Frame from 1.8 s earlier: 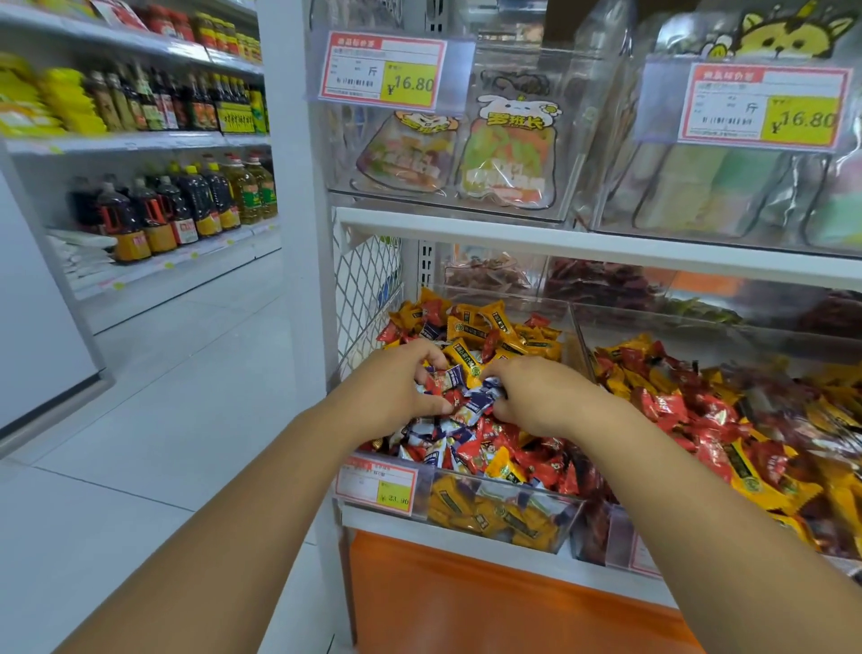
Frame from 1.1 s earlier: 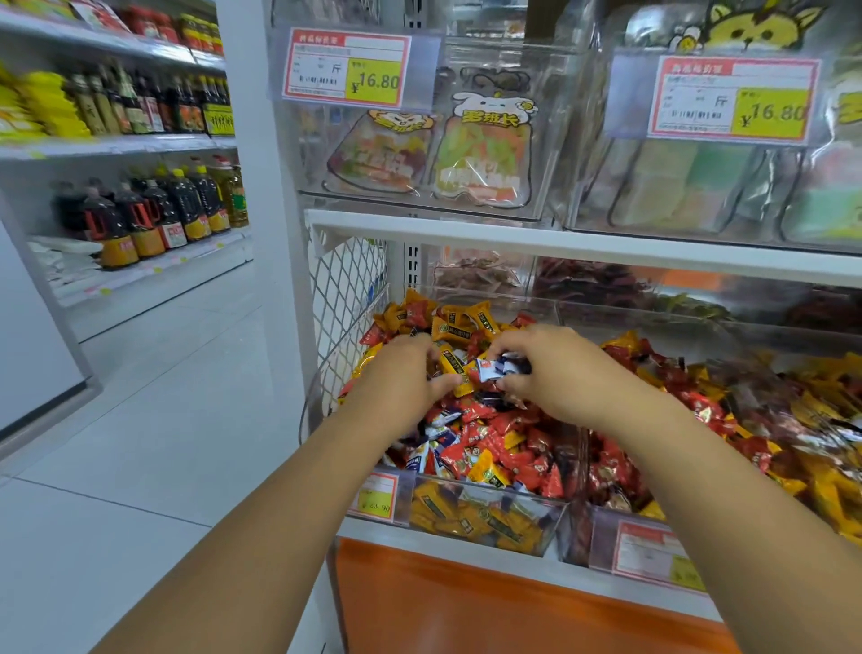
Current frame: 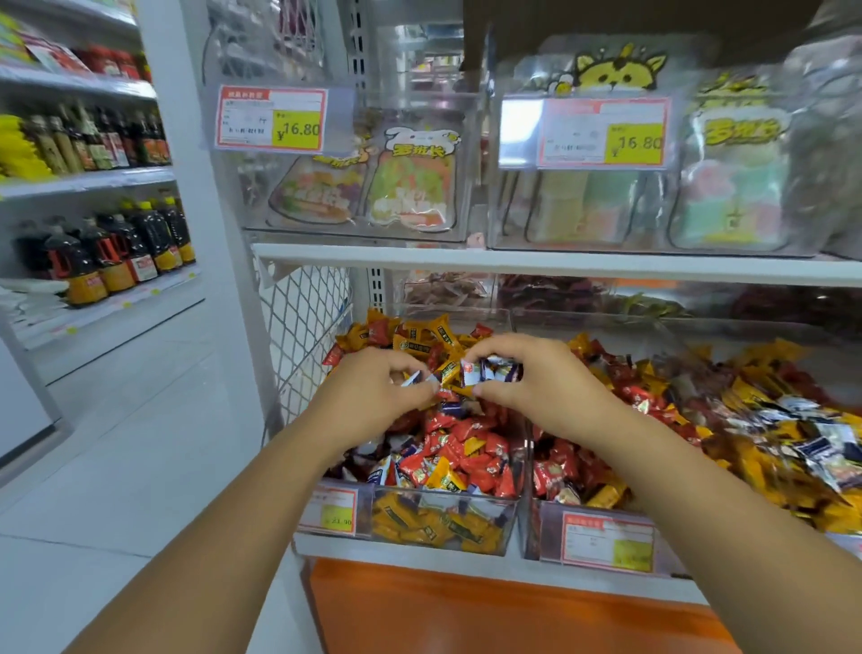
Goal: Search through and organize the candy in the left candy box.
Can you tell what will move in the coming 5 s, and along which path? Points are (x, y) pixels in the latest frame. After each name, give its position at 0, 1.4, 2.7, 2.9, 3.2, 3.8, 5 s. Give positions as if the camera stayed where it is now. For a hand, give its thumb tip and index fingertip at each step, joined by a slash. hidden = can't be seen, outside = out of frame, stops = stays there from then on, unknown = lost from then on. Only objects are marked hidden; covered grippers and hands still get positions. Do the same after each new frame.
red wrapped candy: hidden hidden hidden hidden hidden (398, 418) (368, 403)
red wrapped candies: hidden hidden hidden hidden hidden (433, 429) (413, 420)
left hand: (441, 381)/(435, 389) (663, 410)/(663, 362) (359, 452)/(368, 423) (366, 456)/(381, 413) (370, 458)/(386, 418) (393, 421)/(404, 387) (367, 409)/(378, 375)
right hand: (470, 390)/(460, 362) (746, 387)/(736, 363) (402, 472)/(380, 441) (424, 445)/(393, 423) (438, 450)/(402, 443) (448, 435)/(415, 411) (415, 432)/(406, 414)

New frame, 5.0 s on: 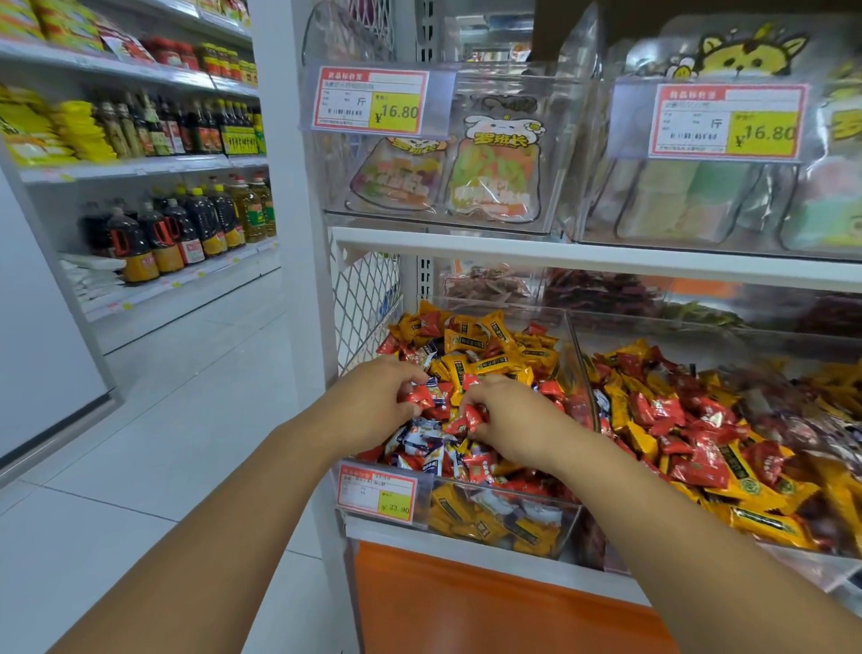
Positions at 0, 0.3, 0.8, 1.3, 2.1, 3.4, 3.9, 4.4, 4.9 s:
red wrapped candy: (422, 395) (463, 382) (657, 413) hidden hidden hidden hidden hidden hidden
red wrapped candies: (467, 415) (543, 369) (691, 406) hidden hidden hidden hidden hidden hidden
red wrapped candies: hidden hidden hidden hidden (520, 470) (530, 401) (663, 374) hidden hidden
left hand: (425, 400)/(434, 367) (459, 392)/(472, 356) (660, 389)/(657, 350) (438, 444)/(450, 428) (399, 479)/(404, 459) (439, 483)/(443, 461) (444, 482)/(446, 458) (443, 482)/(441, 446) (443, 481)/(440, 443)
right hand: (469, 427)/(459, 409) (529, 385)/(522, 371) (683, 413)/(677, 364) (516, 448)/(494, 439) (533, 494)/(484, 478) (524, 407)/(503, 387) (652, 385)/(630, 345) (561, 453)/(506, 419) (553, 468)/(519, 443)

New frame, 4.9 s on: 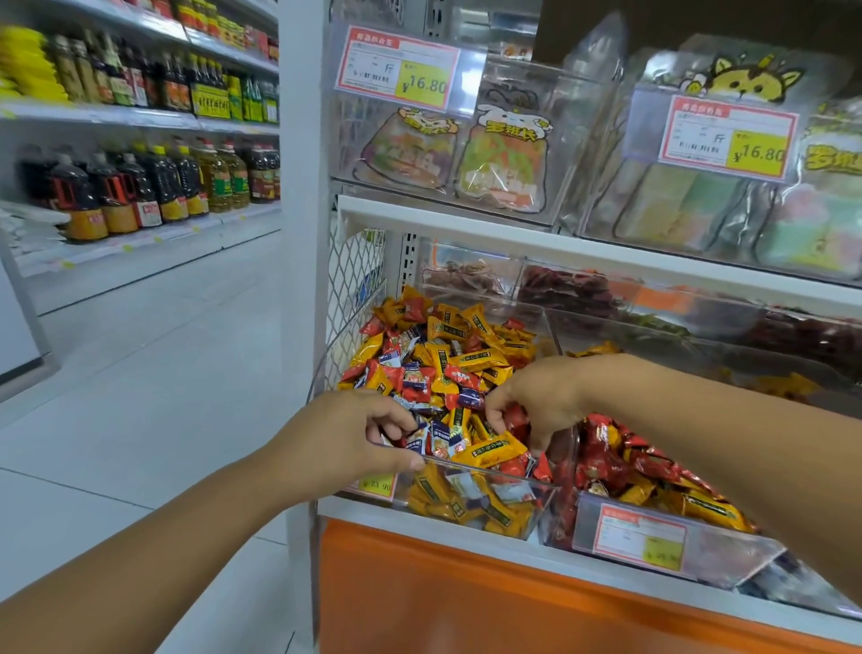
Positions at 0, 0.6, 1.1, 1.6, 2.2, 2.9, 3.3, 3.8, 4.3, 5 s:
red wrapped candies: (516, 419) (524, 377) (593, 343) hidden hidden hidden hidden hidden hidden hidden
white and blue wrapped candies: hidden hidden hidden hidden hidden hidden (459, 393) (465, 373) (422, 416) (548, 352)
white and blue wrapped candy: hidden hidden hidden hidden hidden hidden (400, 416) (403, 417) (394, 407) (480, 364)
left hand: (427, 459)/(425, 423) (435, 453)/(436, 419) (486, 425)/(488, 394) (421, 426)/(424, 379) (406, 417)/(391, 332) (395, 411)/(409, 391) (384, 393)/(408, 365) (410, 439)/(422, 385) (400, 406)/(405, 382) (486, 371)/(494, 350)
right hand: (528, 453)/(496, 429) (506, 398)/(499, 384) (569, 361)/(577, 341) (550, 357)/(525, 342) (447, 377)/(431, 355) (436, 436)/(411, 400) (443, 415)/(423, 388) (446, 380)/(448, 372) (414, 444)/(403, 396) (535, 361)/(529, 350)

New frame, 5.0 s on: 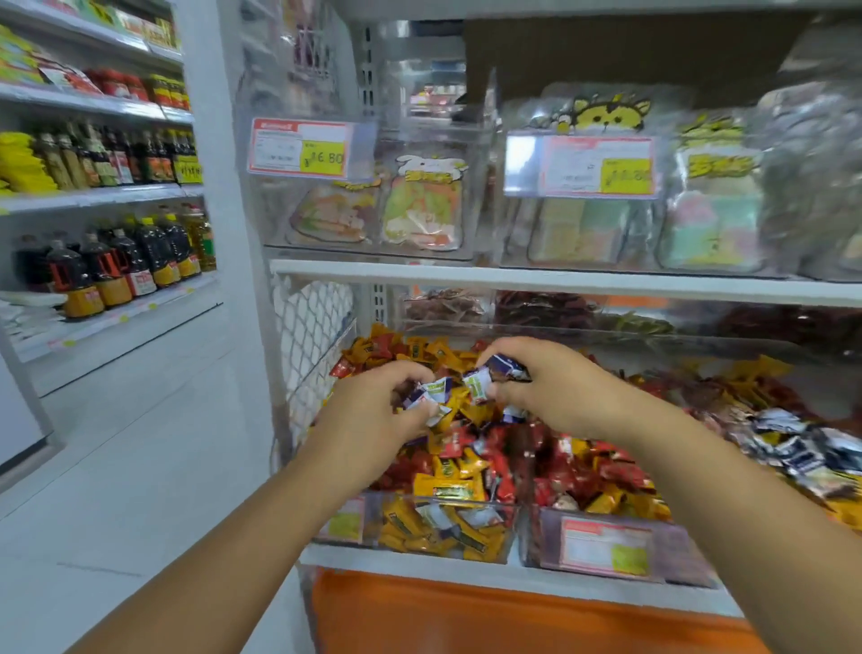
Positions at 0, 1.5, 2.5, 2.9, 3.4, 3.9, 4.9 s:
red wrapped candies: hidden hidden (389, 463) (403, 446) (425, 418) (377, 433) (443, 408)
left hand: (437, 402)/(442, 380) (463, 419)/(475, 384) (342, 461)/(360, 416) (360, 461)/(370, 439) (362, 469)/(360, 470) (350, 435)/(357, 421) (387, 424)/(393, 408)
right hand: (482, 385)/(476, 375) (591, 396)/(565, 385) (383, 474)/(377, 444) (396, 458)/(384, 445) (420, 414)/(414, 412) (374, 457)/(359, 420) (435, 411)/(424, 403)

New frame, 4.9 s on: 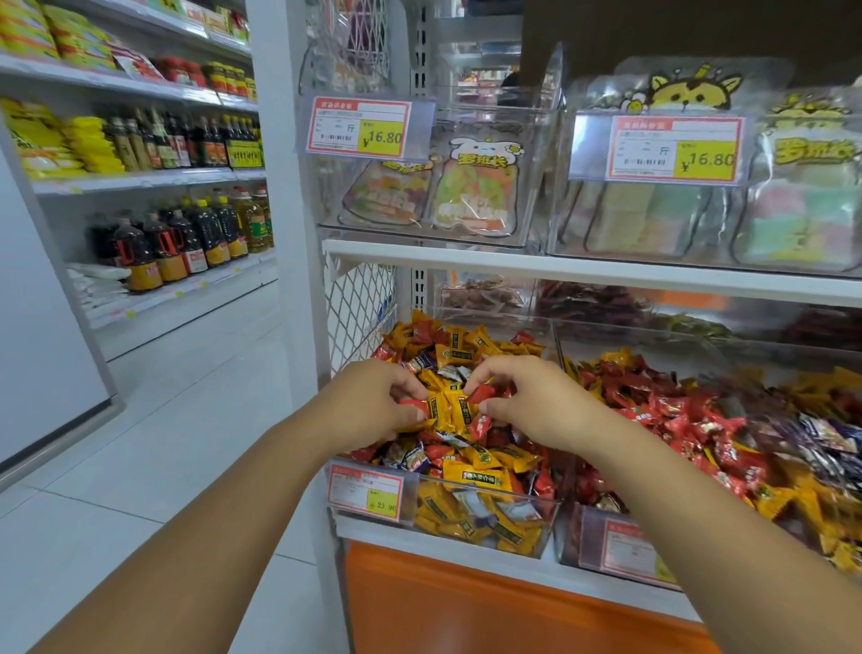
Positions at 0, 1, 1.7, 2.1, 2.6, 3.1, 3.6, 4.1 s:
red wrapped candies: (482, 398) (424, 449) (516, 381) (655, 369) hidden hidden hidden hidden
red wrapped candy: (415, 407) (380, 418) (449, 393) (615, 376) hidden hidden hidden hidden
red wrapped candy: hidden hidden hidden hidden hidden hidden (452, 460) (435, 395)
red wrapped candies: hidden hidden hidden hidden hidden hidden (494, 437) (503, 401)
left hand: (425, 410)/(431, 394) (391, 430)/(402, 404) (464, 400)/(471, 378) (634, 385)/(628, 365) (451, 419)/(460, 402) (419, 439)/(435, 431) (455, 470)/(454, 453) (437, 402)/(439, 387)
right hand: (474, 400)/(463, 391) (422, 463)/(396, 436) (519, 382)/(504, 376) (648, 383)/(637, 352) (534, 400)/(513, 394) (497, 419)/(473, 413) (515, 441)/(496, 452) (498, 410)/(478, 395)

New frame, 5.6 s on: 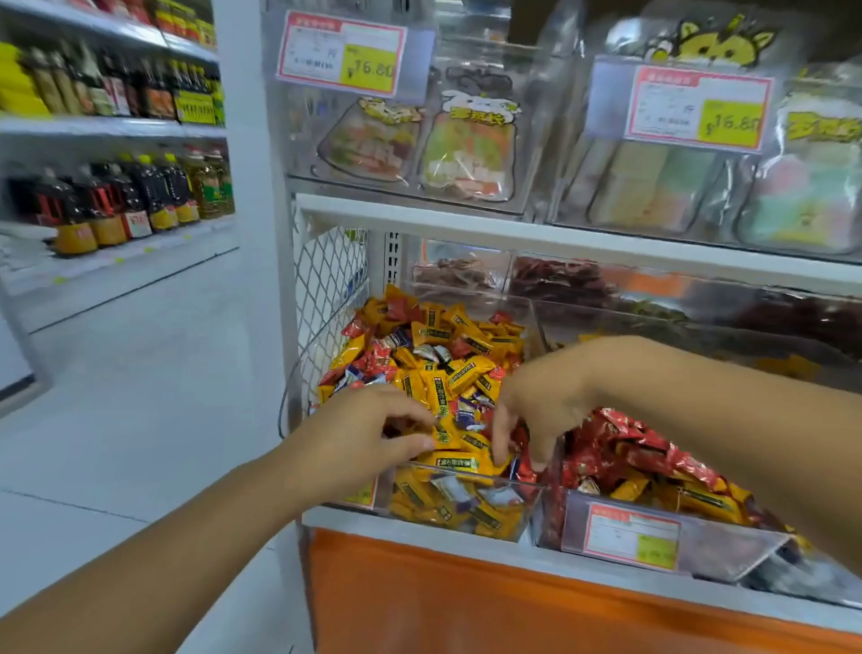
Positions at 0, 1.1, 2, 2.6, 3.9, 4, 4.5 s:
dark blue wrapped candy: hidden (480, 378) (456, 405) (456, 405) hidden hidden hidden
red wrapped candies: hidden hidden (480, 446) (490, 410) (558, 329) (596, 328) (642, 371)
red wrapped candy: hidden hidden (446, 429) (449, 442) (480, 350) (525, 347) (604, 384)
left hand: (439, 439)/(445, 419) (455, 424)/(453, 391) (456, 449)/(459, 407) (444, 446)/(452, 448) (478, 353)/(486, 339) (523, 350)/(528, 336) (594, 368)/(600, 352)
right hand: (530, 468)/(491, 456) (480, 418)/(450, 374) (509, 477)/(465, 436) (486, 423)/(469, 427) (539, 339)/(543, 322) (596, 340)/(585, 323) (630, 374)/(639, 355)

